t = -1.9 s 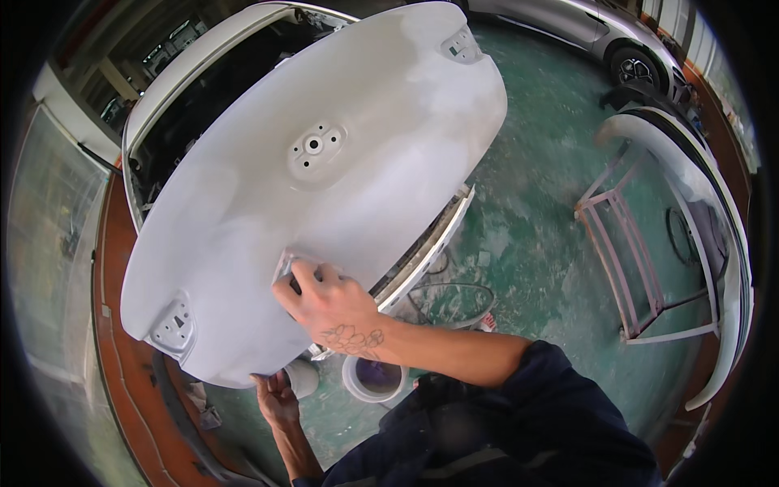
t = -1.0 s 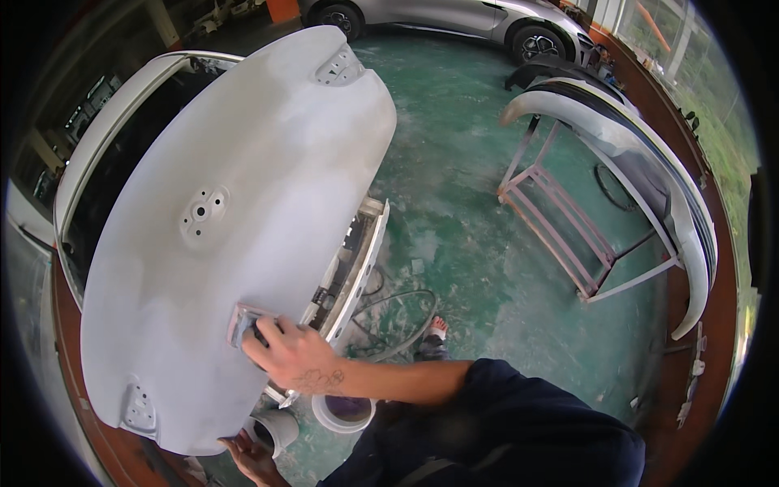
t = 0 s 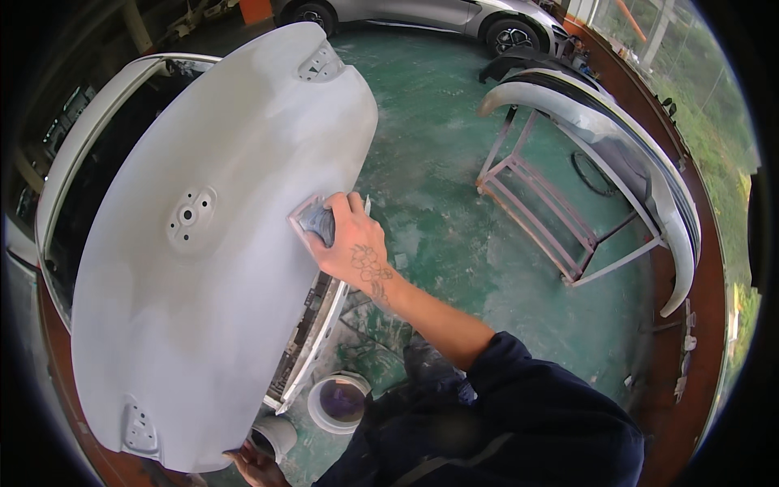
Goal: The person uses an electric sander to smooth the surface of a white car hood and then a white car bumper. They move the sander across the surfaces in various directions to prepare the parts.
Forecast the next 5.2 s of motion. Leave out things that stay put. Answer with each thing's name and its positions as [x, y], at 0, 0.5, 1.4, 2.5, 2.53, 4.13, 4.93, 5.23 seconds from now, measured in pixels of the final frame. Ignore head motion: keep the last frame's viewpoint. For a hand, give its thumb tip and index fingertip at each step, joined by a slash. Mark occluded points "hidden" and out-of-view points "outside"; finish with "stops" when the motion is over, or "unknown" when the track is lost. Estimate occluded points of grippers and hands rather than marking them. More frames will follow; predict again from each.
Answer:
blue and pink handheld sander: [315, 222] [281, 292] [319, 231] [294, 277] [282, 310] [265, 375] [219, 428] [231, 322]
white primed car trunk lid: [220, 245] [216, 247] [208, 247] [206, 233] [206, 231] [214, 269] [196, 283] [199, 289]
left hand: [223, 464]/[239, 460] [225, 465]/[240, 462] [221, 461]/[235, 455] [219, 464]/[224, 453] [218, 463]/[223, 451] [224, 460]/[232, 444] [228, 459]/[230, 436] [230, 458]/[237, 439]
right hand: [312, 237]/[327, 209] [289, 314]/[291, 286] [320, 248]/[331, 217] [295, 331]/[294, 295] [294, 340]/[290, 307] [292, 390]/[274, 376] [234, 443]/[222, 441] [254, 347]/[234, 330]

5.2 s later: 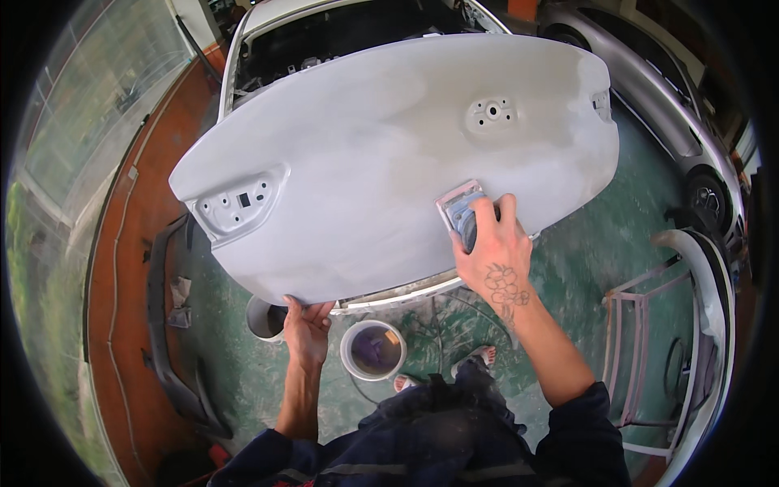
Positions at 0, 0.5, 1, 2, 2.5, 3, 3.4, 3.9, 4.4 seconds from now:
blue and pink handheld sander: [463, 208] [366, 221] [374, 223] [295, 279] [338, 268] [336, 279] [273, 297] [247, 273] [246, 266]
white primed car trunk lid: [411, 168] [421, 165] [422, 161] [397, 172] [381, 174] [375, 179] [370, 181] [377, 179] [367, 180]
left hand: [283, 295]/[305, 290] [284, 293]/[306, 286] [282, 291]/[304, 287] [227, 269]/[257, 280] [226, 270]/[263, 280] [220, 268]/[261, 284] [223, 270]/[265, 281] [228, 277]/[263, 275] [237, 284]/[259, 274]
right hand: [452, 240]/[464, 214] [360, 252]/[357, 234] [377, 252]/[371, 236] [299, 304]/[293, 284] [333, 292]/[337, 273] [324, 301]/[329, 284] [277, 319]/[269, 306] [241, 296]/[233, 287] [235, 290]/[230, 281]

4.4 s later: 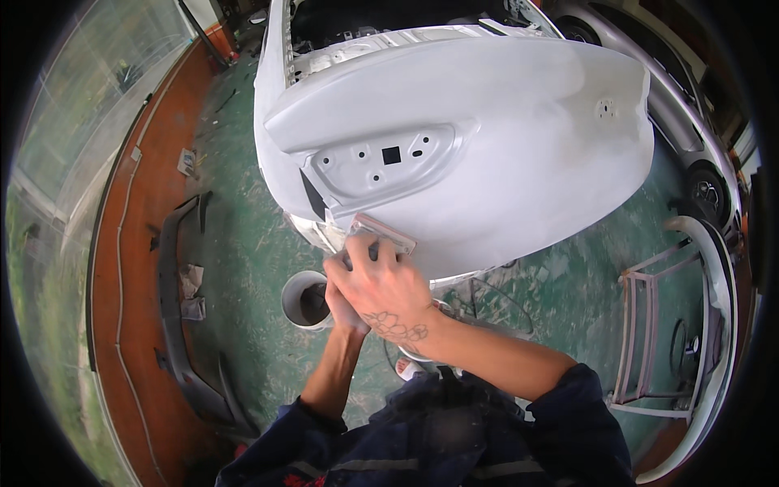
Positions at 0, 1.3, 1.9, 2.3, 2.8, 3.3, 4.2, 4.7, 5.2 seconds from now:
blue and pink handheld sander: [377, 240] [504, 183] [420, 200] [509, 172] [550, 144] [524, 131] [443, 118] [502, 103] [467, 92]
white primed car trunk lid: [497, 150] [490, 137] [487, 140] [486, 142] [488, 142] [487, 142] [491, 139] stops
left hand: [328, 267]/[359, 252] [332, 266]/[379, 263] [355, 258]/[380, 266] [364, 259]/[379, 269] [364, 260]/[378, 270] [366, 261]/[380, 270] [373, 258]/[386, 268] [370, 256]/[384, 267] [368, 254]/[384, 266]
right hand: [357, 272]/[355, 260] [499, 209]/[510, 186] [423, 236]/[421, 215] [504, 196]/[520, 166] [545, 168]/[553, 149] [538, 155]/[531, 152] [454, 145]/[442, 142] [517, 139]/[503, 124] [494, 128]/[479, 118]

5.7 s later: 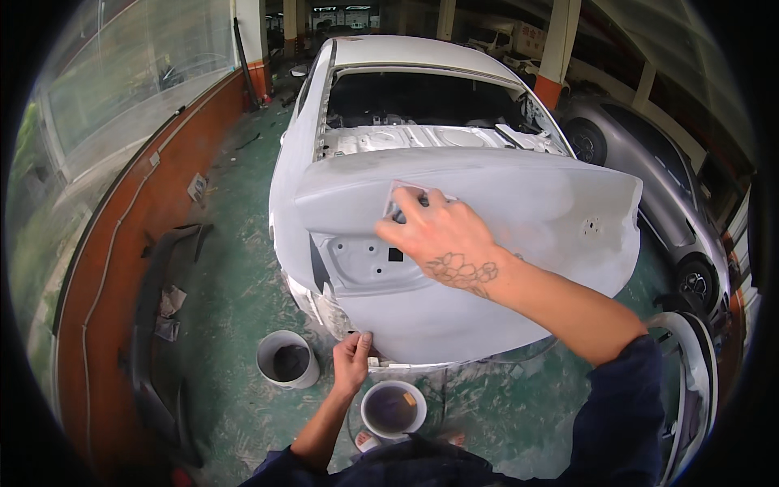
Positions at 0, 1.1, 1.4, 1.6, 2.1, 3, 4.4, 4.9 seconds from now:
blue and pink handheld sander: [408, 203] [346, 206] [418, 198] [360, 206] [369, 183] [340, 188] [317, 197] [370, 218]
left hand: [366, 334]/[374, 347] [367, 331]/[378, 345] [370, 334]/[376, 350] [368, 332]/[376, 347] [369, 330]/[378, 347] [367, 330]/[378, 343] [383, 331]/[395, 341] [382, 340]/[388, 349]
right hand: [417, 234]/[402, 226] [330, 234]/[325, 227] [409, 229]/[401, 223] [341, 230]/[336, 224] [363, 206]/[361, 195] [314, 204]/[315, 198] [292, 215]/[282, 199] [375, 246]/[359, 236]

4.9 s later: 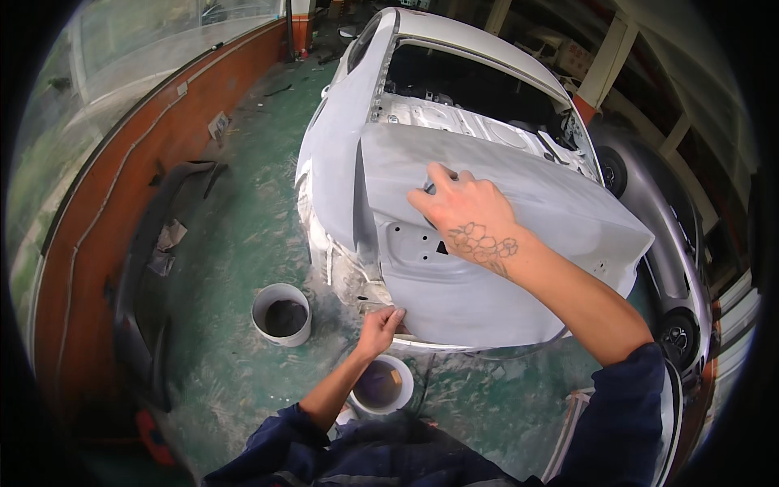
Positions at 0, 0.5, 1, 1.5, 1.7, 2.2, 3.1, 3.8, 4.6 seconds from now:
blue and pink handheld sander: [441, 185] [421, 207] [568, 276] [421, 232] [455, 228] [577, 253] [606, 259] [604, 233] [614, 227]
white primed car trunk lid: [499, 231] [482, 239] [472, 254] stops
left hand: [402, 312]/[404, 322] [383, 315]/[386, 324] [371, 330]/[365, 324] [436, 346]/[431, 331] [483, 389]/[484, 366] [521, 398]/[513, 386] [564, 339]/[560, 328] [585, 328]/[571, 313] [585, 321]/[576, 318]
right hand: [439, 214]/[426, 200] [423, 225]/[417, 195] [562, 270]/[570, 256] [426, 245]/[427, 226] [457, 240]/[457, 221] [576, 259]/[579, 245] [605, 266]/[608, 253] [605, 240]/[603, 226] [615, 227]/[614, 216]

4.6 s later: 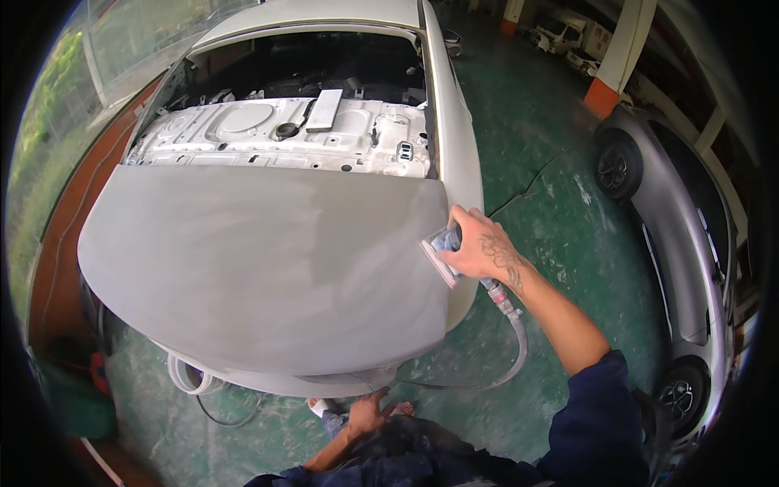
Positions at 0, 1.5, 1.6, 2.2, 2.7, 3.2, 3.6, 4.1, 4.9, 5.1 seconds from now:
blue and pink handheld sander: [446, 252] [333, 185] [338, 186] [308, 169] [323, 224] [306, 254] [333, 227] [397, 191] [367, 283] [433, 228]
left hand: [397, 406]/[386, 393] [350, 406]/[354, 407] [343, 406]/[350, 405] [333, 403]/[343, 405] [330, 403]/[338, 403] [324, 401]/[335, 406] [325, 400]/[335, 403] [325, 390]/[338, 396] [269, 392]/[281, 385] [272, 387]/[283, 378]
right hand: [442, 252]/[458, 226] [324, 180]/[328, 152] [327, 181]/[331, 153] [303, 163]/[302, 143] [318, 232]/[325, 203] [302, 262]/[306, 232] [329, 233]/[330, 202] [384, 190]/[392, 165] [371, 281]/[369, 245] [426, 229]/[430, 202]

